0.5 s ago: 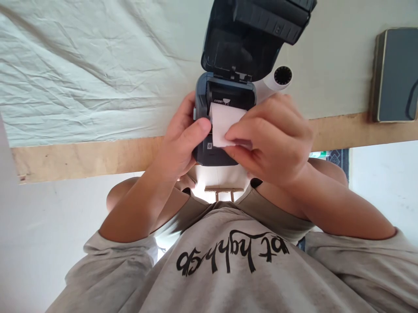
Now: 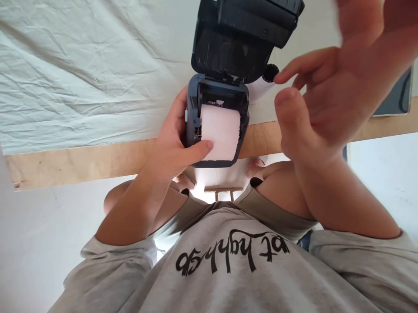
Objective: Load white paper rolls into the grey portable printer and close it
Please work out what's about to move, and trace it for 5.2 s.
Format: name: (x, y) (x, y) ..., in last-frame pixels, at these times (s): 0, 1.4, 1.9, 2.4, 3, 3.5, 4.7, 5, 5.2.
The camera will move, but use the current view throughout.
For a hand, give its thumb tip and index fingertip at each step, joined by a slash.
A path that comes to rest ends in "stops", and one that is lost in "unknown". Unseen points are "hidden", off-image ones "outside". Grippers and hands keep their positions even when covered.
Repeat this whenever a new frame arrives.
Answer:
grey portable printer: (218, 113) (216, 121) (218, 120) (226, 118) (227, 118) hidden (218, 115) stops
white paper roll with narrow core: (221, 126) (215, 155) (216, 154) (221, 143) (227, 129) (233, 140) (323, 69) stops
left hand: (217, 144)/(210, 98) (195, 116)/(210, 106) (180, 98)/(204, 114) unknown
right hand: (286, 87)/outside (225, 143)/(231, 86) (235, 143)/(235, 91) (244, 138)/(261, 97) (242, 117)/(237, 119) (239, 150)/(240, 125) (297, 87)/(335, 35) (276, 102)/(294, 45) (254, 102)/(250, 65)

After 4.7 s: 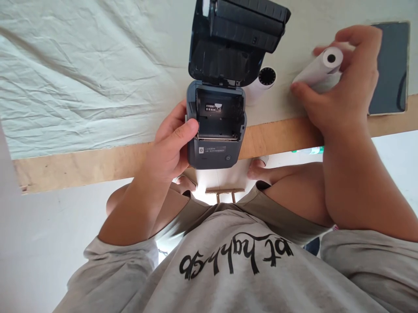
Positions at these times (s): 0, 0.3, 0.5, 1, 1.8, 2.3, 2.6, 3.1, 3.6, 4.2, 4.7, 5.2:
white paper roll with wide black core: (260, 84) (260, 84) (255, 86) (270, 109) (271, 104) (271, 107) (295, 85) (215, 103) (213, 119) (219, 130) (219, 153) (218, 155)
left hand: (196, 109)/(213, 107) (197, 110)/(212, 106) (196, 111)/(210, 105) (194, 109)/(207, 107) (192, 113)/(210, 105) (194, 112)/(211, 107) (195, 108)/(212, 107) (195, 113)/(209, 108) (194, 114)/(209, 110) (216, 135)/(193, 74) (214, 149)/(192, 81) (209, 133)/(209, 105)
right hand: (294, 88)/(329, 38) (274, 104)/(287, 49) (252, 103)/(247, 69) (255, 113)/(260, 95) (274, 100)/(270, 83) (278, 89)/(265, 84) (283, 90)/(291, 44) (226, 115)/(226, 122) (219, 126)/(225, 131) (263, 120)/(309, 22) (232, 130)/(228, 84) (227, 137)/(225, 88)

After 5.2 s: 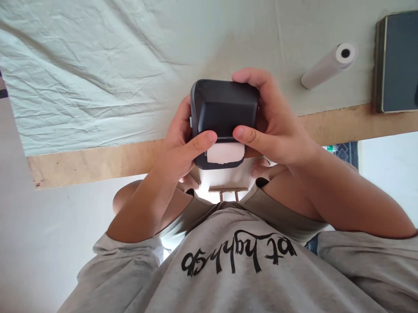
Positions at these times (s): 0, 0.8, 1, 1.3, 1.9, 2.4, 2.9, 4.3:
white paper roll with wide black core: (225, 153) (225, 151) (223, 152) (221, 152) (227, 119) (225, 124) (268, 116) (264, 94)
left hand: (216, 130)/(216, 102) (169, 98)/(215, 108) (170, 100)/(215, 110) (190, 102)/(212, 112) (198, 102)/(224, 99) (206, 106)/(220, 107) (197, 100)/(211, 95) (197, 101)/(214, 96)
right hand: (235, 135)/(233, 84) (232, 133)/(233, 81) (230, 133)/(231, 82) (229, 147)/(231, 73) (274, 81)/(310, 69) (236, 123)/(234, 124) (271, 140)/(272, 86) (323, 75)/outside

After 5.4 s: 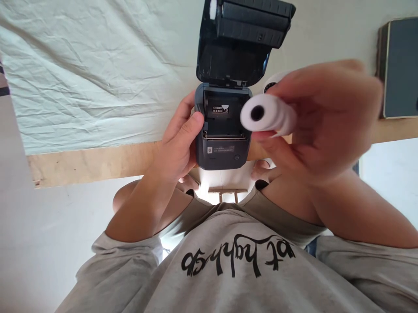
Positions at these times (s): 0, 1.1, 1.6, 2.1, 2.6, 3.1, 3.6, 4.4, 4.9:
grey portable printer: (223, 118) (223, 123) (222, 124) (224, 124) (224, 124) (224, 123) (225, 123) (224, 132) (223, 126)
white paper roll with narrow core: (269, 116) (225, 115) (224, 120) (229, 125) (226, 127) (227, 132) (228, 134) (224, 164) (227, 160)
left hand: (199, 105)/(215, 99) (201, 109)/(212, 98) (204, 110)/(214, 99) (206, 112)/(216, 101) (204, 112)/(214, 99) (218, 147)/(207, 87) (224, 153)/(209, 84) (220, 145)/(218, 110) (198, 126)/(219, 105)
right hand: (255, 134)/(256, 88) (233, 117)/(230, 115) (229, 119)/(226, 121) (233, 128)/(230, 121) (246, 113)/(239, 125) (227, 159)/(230, 164) unknown

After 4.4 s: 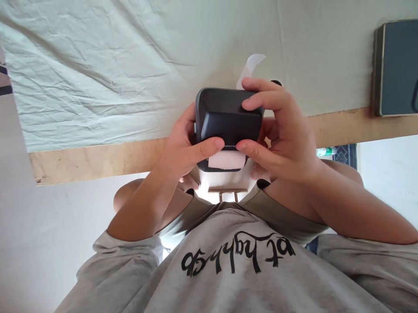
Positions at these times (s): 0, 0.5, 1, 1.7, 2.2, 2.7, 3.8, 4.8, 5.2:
grey portable printer: (227, 127) (227, 121) (223, 121) (227, 119) (228, 127) (221, 116) stops
white paper roll with narrow core: (227, 159) (230, 155) (221, 152) (231, 122) (233, 138) (372, 47) (337, 62) stops
white paper roll with wide black core: (276, 84) (276, 84) (276, 84) (276, 84) (276, 84) (276, 84) (276, 84) (278, 102) (279, 107)
left hand: (223, 139)/(221, 107) (202, 120)/(222, 100) (185, 99)/(219, 106) (211, 110)/(223, 109) (225, 124)/(226, 113) (194, 98)/(217, 101) (173, 94)/(213, 97) (186, 97)/(211, 96) (189, 98)/(211, 99)
right hand: (239, 145)/(242, 113) (240, 138)/(244, 109) (230, 146)/(232, 101) unknown

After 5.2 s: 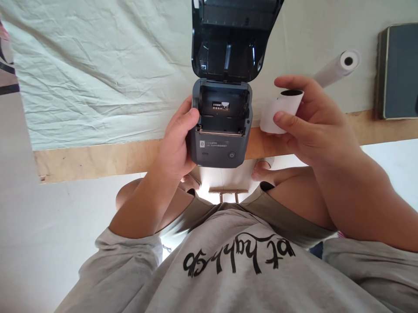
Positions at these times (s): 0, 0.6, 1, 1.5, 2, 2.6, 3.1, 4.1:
grey portable printer: (221, 116) (222, 116) (223, 115) (225, 119) stops
white paper roll with wide black core: (282, 110) (282, 107) (320, 77) (240, 113) (232, 122) (231, 130) (232, 151) (228, 152)
left hand: (193, 99)/(214, 101) (199, 99)/(218, 101) (200, 100)/(215, 96) (207, 110)/(219, 99) (207, 110)/(221, 103) (228, 144)/(212, 83) (227, 144)/(212, 87) (190, 99)/(221, 109)
right hand: (272, 120)/(277, 84) (278, 109)/(275, 84) (311, 97)/(340, 15) (253, 123)/(238, 111) (245, 124)/(239, 127) (270, 123)/(303, 44) (241, 133)/(239, 87) (239, 144)/(237, 85)

